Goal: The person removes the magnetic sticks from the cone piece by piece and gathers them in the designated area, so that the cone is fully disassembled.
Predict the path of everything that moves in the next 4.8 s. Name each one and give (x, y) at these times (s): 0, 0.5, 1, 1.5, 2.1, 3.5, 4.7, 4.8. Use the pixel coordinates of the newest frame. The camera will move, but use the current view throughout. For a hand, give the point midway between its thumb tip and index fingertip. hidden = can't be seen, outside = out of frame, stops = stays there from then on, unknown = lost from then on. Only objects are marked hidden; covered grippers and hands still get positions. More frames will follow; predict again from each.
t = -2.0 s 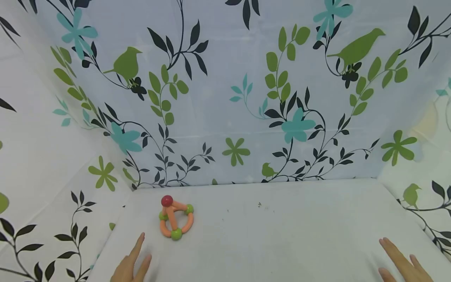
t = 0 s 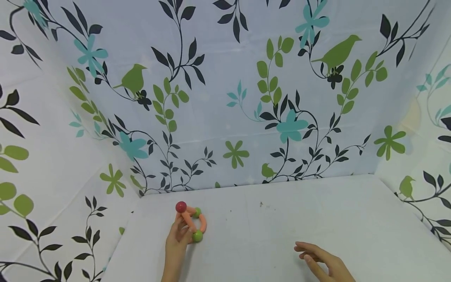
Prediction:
orange and green magnetic cone frame: (192, 224) (216, 229) (238, 240) (250, 247) (256, 255) (257, 259) (258, 267) (257, 266)
red magnetic ball: (181, 207) (207, 211) (231, 219) (243, 226) (253, 233) (256, 235) stops
orange magnetic stick: (191, 211) (215, 214) (240, 225) (255, 234) (264, 247) (268, 244) (269, 253) (269, 253)
left hand: (186, 218) (209, 223) (229, 231) (241, 238) (249, 242) (249, 243) (254, 247) (253, 246)
right hand: (294, 248) (283, 244) (277, 242) (269, 236) (260, 234) (249, 236) (254, 235) (254, 235)

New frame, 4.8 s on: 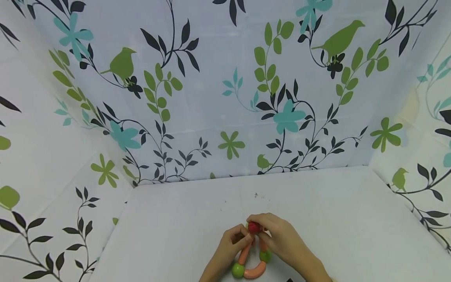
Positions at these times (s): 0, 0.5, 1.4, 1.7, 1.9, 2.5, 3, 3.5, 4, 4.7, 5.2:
red magnetic ball: (253, 227) (256, 224) (257, 222) (257, 221) (256, 222) (257, 222) (261, 217) (281, 209) (296, 207) (305, 206) (304, 206)
right hand: (248, 227) (250, 225) (249, 223) (249, 224) (248, 225) (248, 224) (252, 219) (272, 209) (291, 207) (301, 206) (301, 206)

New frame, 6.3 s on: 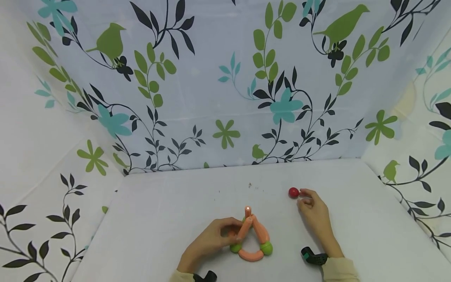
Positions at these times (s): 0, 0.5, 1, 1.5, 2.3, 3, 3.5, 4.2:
left hand: (242, 233) (239, 243) (240, 244) (241, 241) (234, 239) (235, 239) (238, 240) (246, 244)

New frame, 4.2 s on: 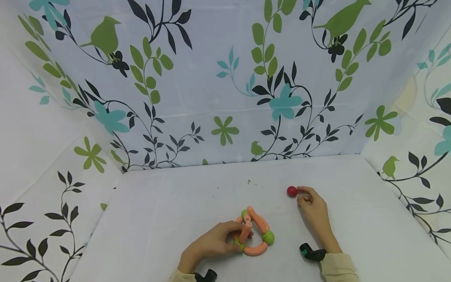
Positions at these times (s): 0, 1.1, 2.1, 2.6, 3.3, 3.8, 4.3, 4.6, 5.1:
orange and green magnetic cone frame: (251, 233) (243, 222) (238, 216) stops
orange magnetic stick: (258, 220) (247, 208) (241, 201) (242, 201) (243, 202) (247, 203) (251, 205) (250, 204) (256, 206)
left hand: (245, 241) (237, 232) (232, 219) (231, 220) (230, 218) stops
right hand: (294, 192) (300, 189) (254, 208) (250, 212) (244, 211) (247, 212) stops

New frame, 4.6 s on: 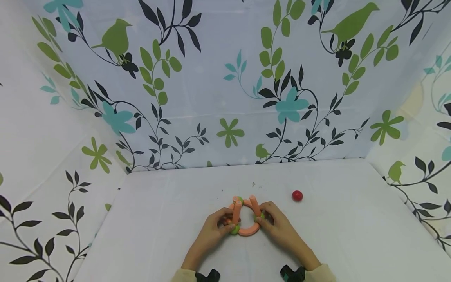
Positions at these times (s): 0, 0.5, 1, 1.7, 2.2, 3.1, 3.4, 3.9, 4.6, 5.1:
orange magnetic stick: (255, 206) (261, 208) (263, 209) (263, 209) (265, 209) (266, 211) (269, 212) (273, 207) (276, 197) (274, 198)
right hand: (251, 214) (254, 215) (255, 215) (255, 216) (254, 216) (253, 216) (254, 215) (260, 210) (269, 208) (273, 203)

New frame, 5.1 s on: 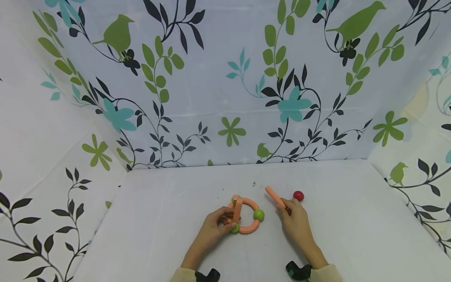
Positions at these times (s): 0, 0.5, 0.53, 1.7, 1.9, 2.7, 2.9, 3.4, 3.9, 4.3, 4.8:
orange magnetic stick: (276, 198) (276, 202) (276, 202) (282, 201) (283, 200) (288, 199) stops
right hand: (274, 203) (275, 203) (275, 203) (281, 207) (283, 207) (289, 209) (291, 208) (292, 208) (295, 208) (285, 207) (256, 213)

